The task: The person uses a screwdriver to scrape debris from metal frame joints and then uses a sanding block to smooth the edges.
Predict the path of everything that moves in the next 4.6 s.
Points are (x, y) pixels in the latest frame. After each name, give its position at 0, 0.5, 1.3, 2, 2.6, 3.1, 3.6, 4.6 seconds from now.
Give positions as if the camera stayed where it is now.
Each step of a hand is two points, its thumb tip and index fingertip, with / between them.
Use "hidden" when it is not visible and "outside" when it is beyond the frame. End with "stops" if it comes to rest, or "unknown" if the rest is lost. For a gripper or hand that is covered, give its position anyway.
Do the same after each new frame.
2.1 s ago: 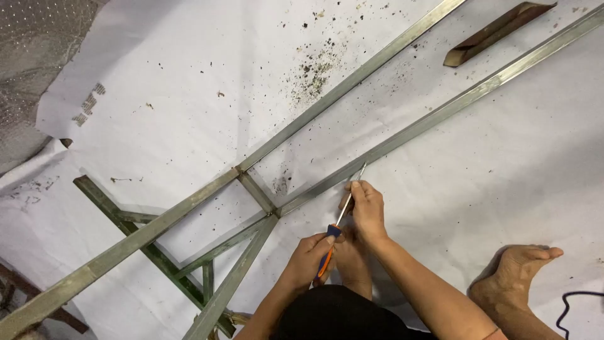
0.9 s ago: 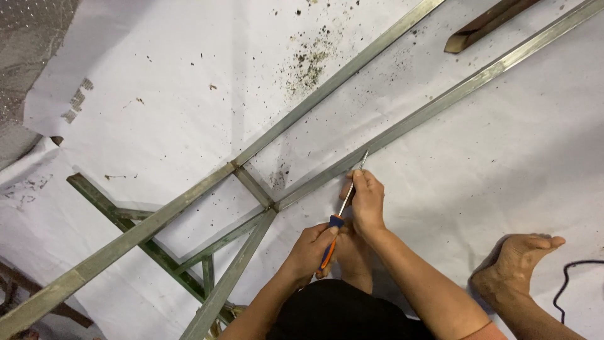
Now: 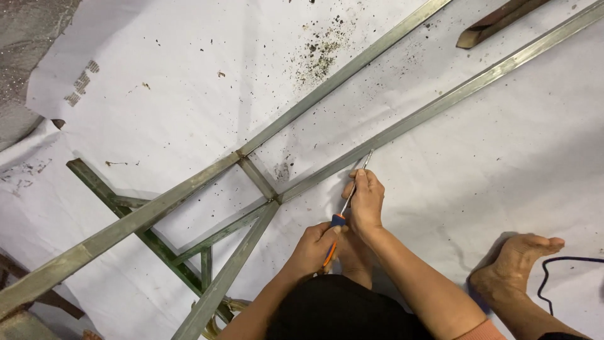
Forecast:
screwdriver with blue and orange handle: (341, 215) (347, 209) (345, 212) (334, 192) (329, 228) (321, 237) (307, 205) (290, 178)
left hand: (336, 228)/(339, 244) (340, 225)/(347, 235) (339, 227)/(342, 241) (329, 218)/(329, 223) (336, 241)/(334, 227) (324, 214)/(321, 217) (313, 175)/(308, 181) (293, 156)/(299, 160)
right hand: (362, 172)/(349, 179) (366, 166)/(355, 170) (370, 171)/(358, 175) (332, 180)/(321, 194) (341, 247)/(325, 224) (326, 259)/(325, 238) (321, 225)/(324, 207) (304, 196)/(306, 186)

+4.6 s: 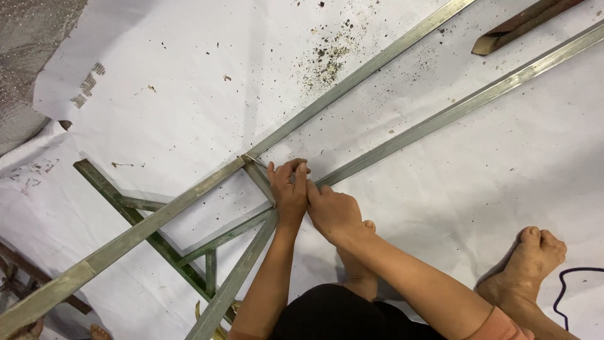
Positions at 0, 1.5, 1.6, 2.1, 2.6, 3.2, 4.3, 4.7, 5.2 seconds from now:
screwdriver with blue and orange handle: (298, 183) (576, 90) (595, 108) (603, 153) (550, 169) (501, 172) (530, 124) outside outside
left hand: (302, 161)/(308, 164) (396, 181)/(400, 165) (394, 191)/(397, 175) (387, 188)/(391, 167) (379, 196)/(382, 183) (458, 180)/(468, 150) (500, 145)/(507, 99) (457, 155)/(440, 112) (434, 168)/(426, 128)
right hand: (313, 202)/(314, 191) outside outside outside (573, 189)/(572, 159) (526, 185)/(519, 160) (554, 146)/(552, 115) outside outside

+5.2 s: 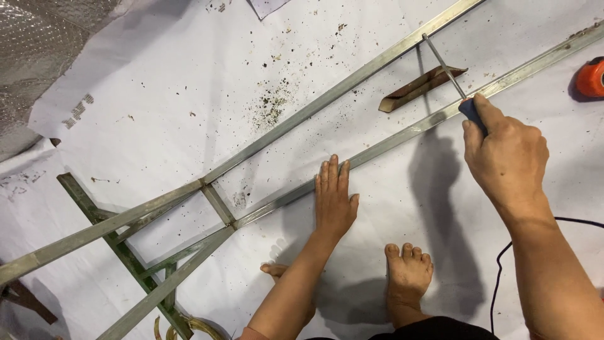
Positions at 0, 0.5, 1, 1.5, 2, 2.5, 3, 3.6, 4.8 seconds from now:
screwdriver with blue and orange handle: (465, 101) (513, 65) (544, 36) (575, 16) (575, 17) (567, 18) (577, 17) (577, 21) (565, 142)
right hand: (478, 126)/(485, 98) (523, 87)/(534, 64) (552, 60)/(566, 33) (587, 33)/(598, 17) (589, 40)/(589, 30) (580, 41)/(586, 27) (589, 38)/(601, 19) (585, 45)/(603, 20) (576, 166)/(587, 142)

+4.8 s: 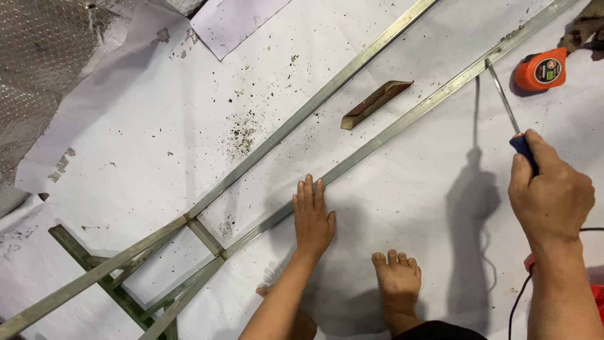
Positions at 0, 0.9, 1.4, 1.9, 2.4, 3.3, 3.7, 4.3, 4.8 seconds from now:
screwdriver with blue and orange handle: (518, 136) (536, 107) (492, 138) (506, 137) (497, 139) (393, 171) (394, 170) (398, 165) (403, 171)
left hand: (331, 213)/(319, 180) (331, 215)/(319, 182) (334, 212)/(320, 180) (331, 214)/(321, 181) (333, 216)/(319, 183) (389, 212)/(378, 195) (392, 204)/(379, 194) (403, 191)/(401, 189) (407, 196)/(403, 193)
right hand: (532, 157)/(537, 134) (546, 125)/(558, 104) (499, 160)/(509, 132) (506, 153)/(524, 130) (499, 161)/(514, 132) (415, 125)/(421, 112) (412, 121)/(401, 118) (418, 115)/(407, 114) (420, 118)/(408, 117)

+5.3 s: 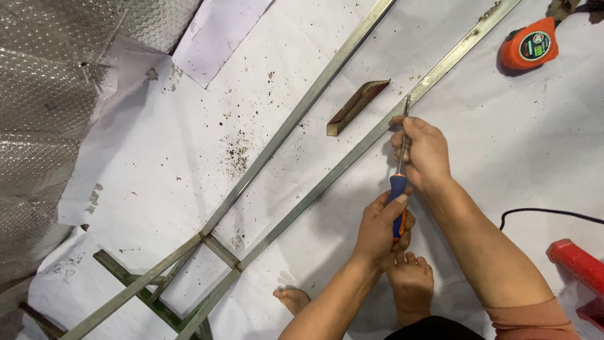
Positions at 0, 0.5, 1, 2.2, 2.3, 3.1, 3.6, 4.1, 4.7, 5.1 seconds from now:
screwdriver with blue and orange handle: (399, 175) (404, 173) (408, 173) (418, 166) (417, 166) (407, 168) (388, 189) (386, 196) (362, 204) (325, 213)
left hand: (401, 197)/(409, 196) (410, 195)/(413, 202) (413, 193)/(416, 201) (424, 189)/(428, 192) (424, 187)/(428, 192) (411, 189)/(415, 194) (394, 211)/(401, 206) (391, 218)/(401, 213) (369, 244)/(373, 222) (320, 271)/(327, 234)
right hand: (411, 119)/(398, 118) (412, 117)/(399, 119) (414, 118)/(401, 118) (426, 111)/(412, 110) (425, 111)/(411, 110) (415, 112)/(402, 109) (393, 136)/(379, 133) (387, 144)/(372, 140) (358, 213)/(343, 204) (328, 234)/(321, 230)

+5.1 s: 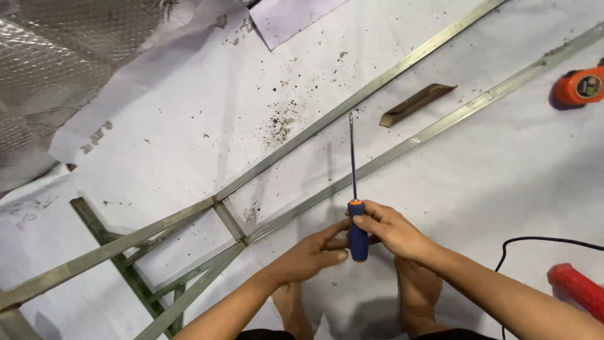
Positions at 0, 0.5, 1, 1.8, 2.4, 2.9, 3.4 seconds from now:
screwdriver with blue and orange handle: (356, 199) (319, 211) (274, 231) (285, 211) (367, 141) (408, 169) (399, 217)
left hand: (344, 256)/(352, 222) (301, 202)/(307, 194) (273, 225)/(268, 215) (286, 218)/(286, 199) (329, 225)/(330, 204) (310, 240)/(313, 220) (348, 241)/(352, 223)
right hand: (358, 220)/(347, 217) (327, 239)/(328, 221) (281, 250)/(283, 234) (293, 234)/(298, 216) (378, 165)/(391, 131) (421, 191)/(423, 167) (406, 246)/(411, 219)

